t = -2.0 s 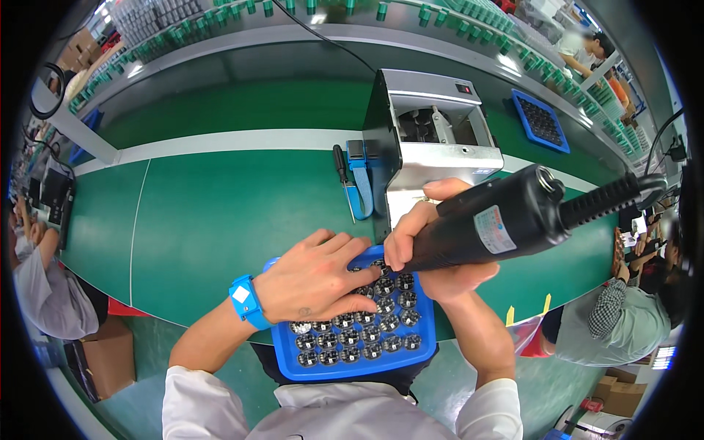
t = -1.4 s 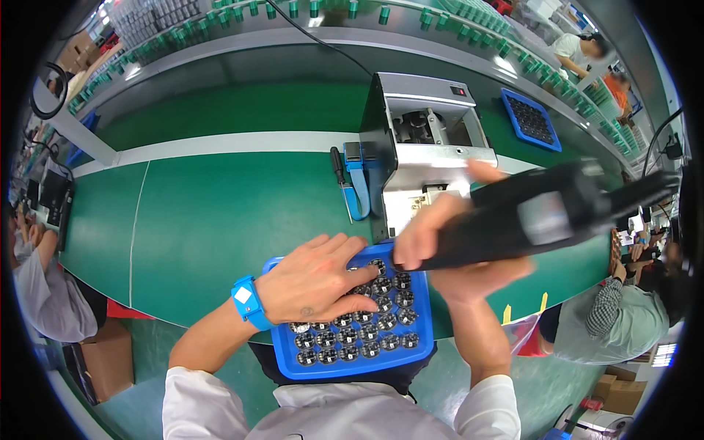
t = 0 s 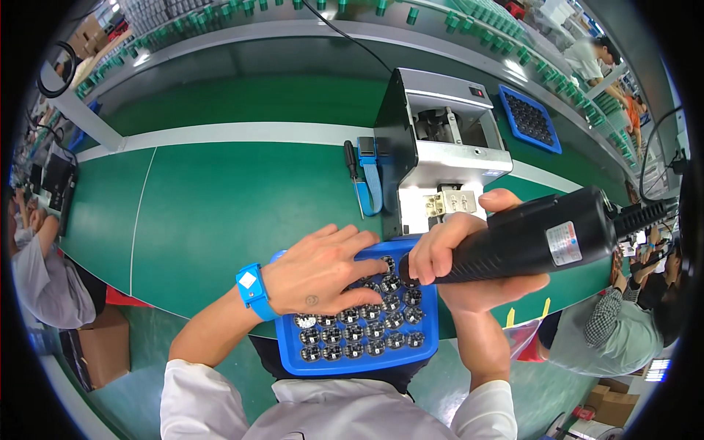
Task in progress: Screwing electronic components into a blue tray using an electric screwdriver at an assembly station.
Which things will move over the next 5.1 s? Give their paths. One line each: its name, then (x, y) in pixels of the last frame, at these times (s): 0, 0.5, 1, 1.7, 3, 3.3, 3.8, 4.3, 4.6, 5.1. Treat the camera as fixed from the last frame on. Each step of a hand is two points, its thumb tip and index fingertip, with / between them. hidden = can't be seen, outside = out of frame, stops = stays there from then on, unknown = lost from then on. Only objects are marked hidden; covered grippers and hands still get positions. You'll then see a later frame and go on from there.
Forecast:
black electric screwdriver: (517, 242) (489, 249) (477, 294) (584, 233) (488, 244) (486, 250) (586, 215) (563, 209) (517, 267) (501, 273)
left hand: (375, 303)/(383, 271) (376, 302)/(379, 270) (376, 301)/(378, 271) (383, 323)/(388, 289) stops
right hand: (557, 285)/(477, 184) (519, 291)/(443, 196) (421, 311)/(412, 251) (617, 291)/(588, 149) (509, 289)/(423, 214) (508, 294)/(415, 208) (616, 272)/(559, 137) (595, 262)/(504, 150) (543, 304)/(460, 223) (514, 318)/(441, 242)

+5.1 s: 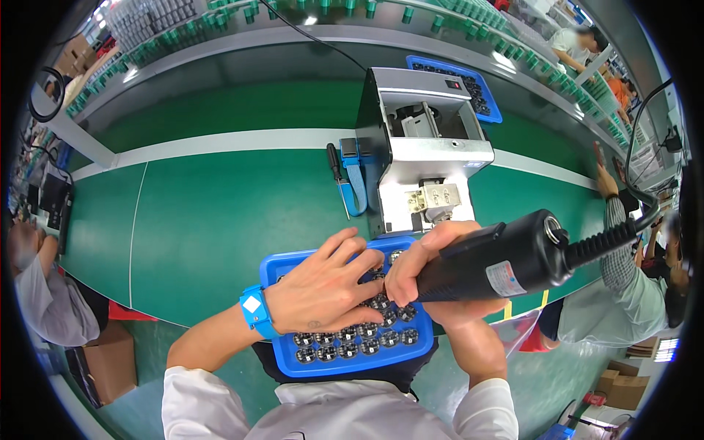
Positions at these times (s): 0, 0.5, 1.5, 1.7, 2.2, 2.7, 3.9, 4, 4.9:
black electric screwdriver: (484, 264) (469, 318) (558, 249) (562, 256) (516, 295) (489, 295) (525, 263) (523, 267) (519, 273)
left hand: (380, 322)/(375, 287) (381, 320)/(380, 283) (379, 324)/(380, 290) (376, 317)/(378, 289) (372, 335)/(371, 310) (377, 342)/(368, 310) (399, 302)/(390, 294) (397, 301)/(386, 293) (402, 307)/(388, 292)
right hand: (501, 310)/(421, 237) (406, 329)/(403, 299) (588, 300)/(583, 187) (593, 310)/(592, 198) (534, 334)/(466, 251) (489, 312)/(424, 260) (563, 277)/(538, 214) (565, 288)/(545, 220) (547, 295)/(544, 241)

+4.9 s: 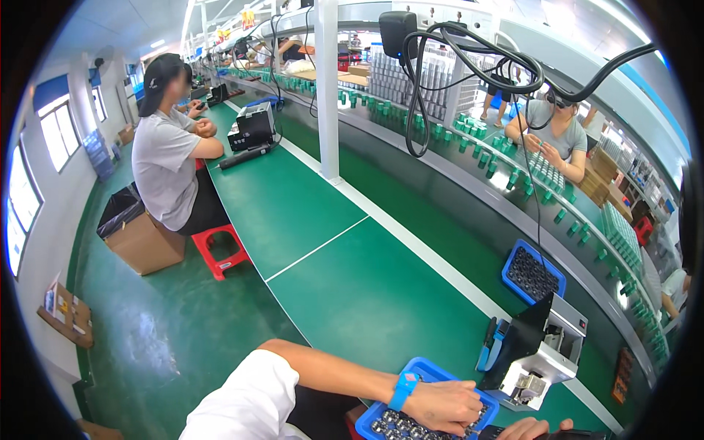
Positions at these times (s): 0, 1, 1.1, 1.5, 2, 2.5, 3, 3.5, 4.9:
black electric screwdriver: (550, 437) (545, 433) (542, 434) (534, 432) (531, 437) (530, 439) outside outside (518, 439)
left hand: (458, 438)/(457, 425) (433, 437)/(448, 428) outside/(448, 430) stops
right hand: outside/(573, 421) outside/(535, 401) outside/(531, 401) outside/(519, 402) outside/(515, 406) outside/(517, 413) outside/(515, 407) outside/(511, 411) outside/(514, 404)

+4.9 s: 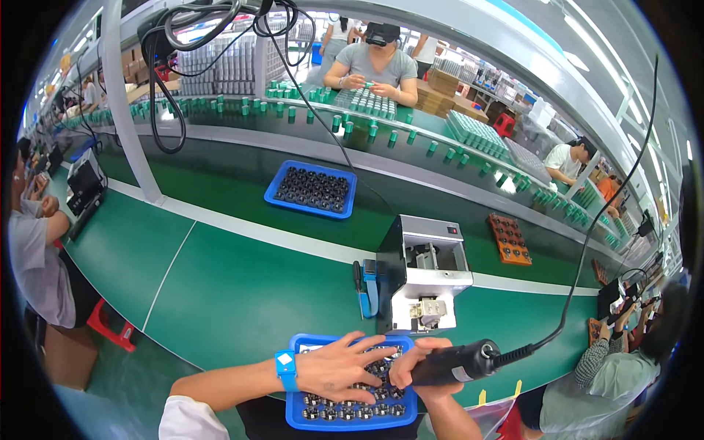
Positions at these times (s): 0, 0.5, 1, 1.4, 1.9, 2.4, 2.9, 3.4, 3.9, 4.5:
black electric screwdriver: (449, 366) (500, 328) (511, 293) (505, 294) (477, 363) (451, 378) (460, 364) (517, 311) (497, 341) (469, 366)
left hand: (371, 403)/(380, 384) (370, 403)/(378, 382) (367, 405)/(376, 383) (366, 407)/(374, 384) (364, 400)/(377, 381) (365, 401)/(377, 382) (368, 402)/(380, 383) (369, 413)/(375, 396) (368, 421)/(373, 399) (369, 414)/(380, 395)
right hand: (461, 387)/(419, 337) (526, 349)/(507, 284) (521, 322)/(498, 253) (507, 322)/(480, 257) (493, 390)/(454, 333) (428, 396)/(413, 360) (465, 381)/(443, 327) (542, 339)/(516, 259) (516, 368)/(482, 304) (476, 393)/(437, 341)

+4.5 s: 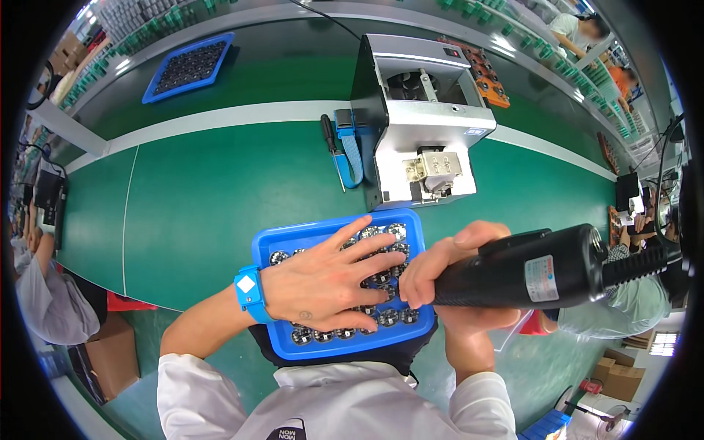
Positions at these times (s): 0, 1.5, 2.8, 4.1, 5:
black electric screwdriver: (508, 273) (548, 265) (525, 317) (570, 311) (509, 335)
left hand: (374, 329)/(385, 298) (375, 325)/(383, 299) (375, 322)/(384, 299) (372, 334)/(379, 312) (372, 356)/(387, 326)
right hand: (518, 323)/(454, 224) (584, 311)/(530, 188) (547, 353)/(525, 238) (592, 366)/(599, 226) (522, 392)/(491, 279)

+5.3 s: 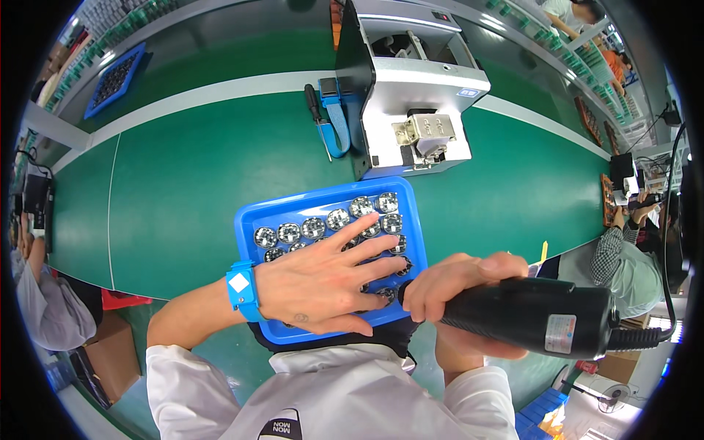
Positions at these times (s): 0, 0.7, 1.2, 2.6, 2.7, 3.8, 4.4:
black electric screwdriver: (513, 313) (506, 320) (581, 153) (511, 329) (508, 328) (507, 338) (504, 345)
right hand: (527, 369)/(486, 250) (501, 373)/(469, 268) (630, 227)/(570, 65) (521, 386)/(495, 286) (523, 383)/(495, 279) (513, 395)/(497, 298) (514, 393)/(498, 312)

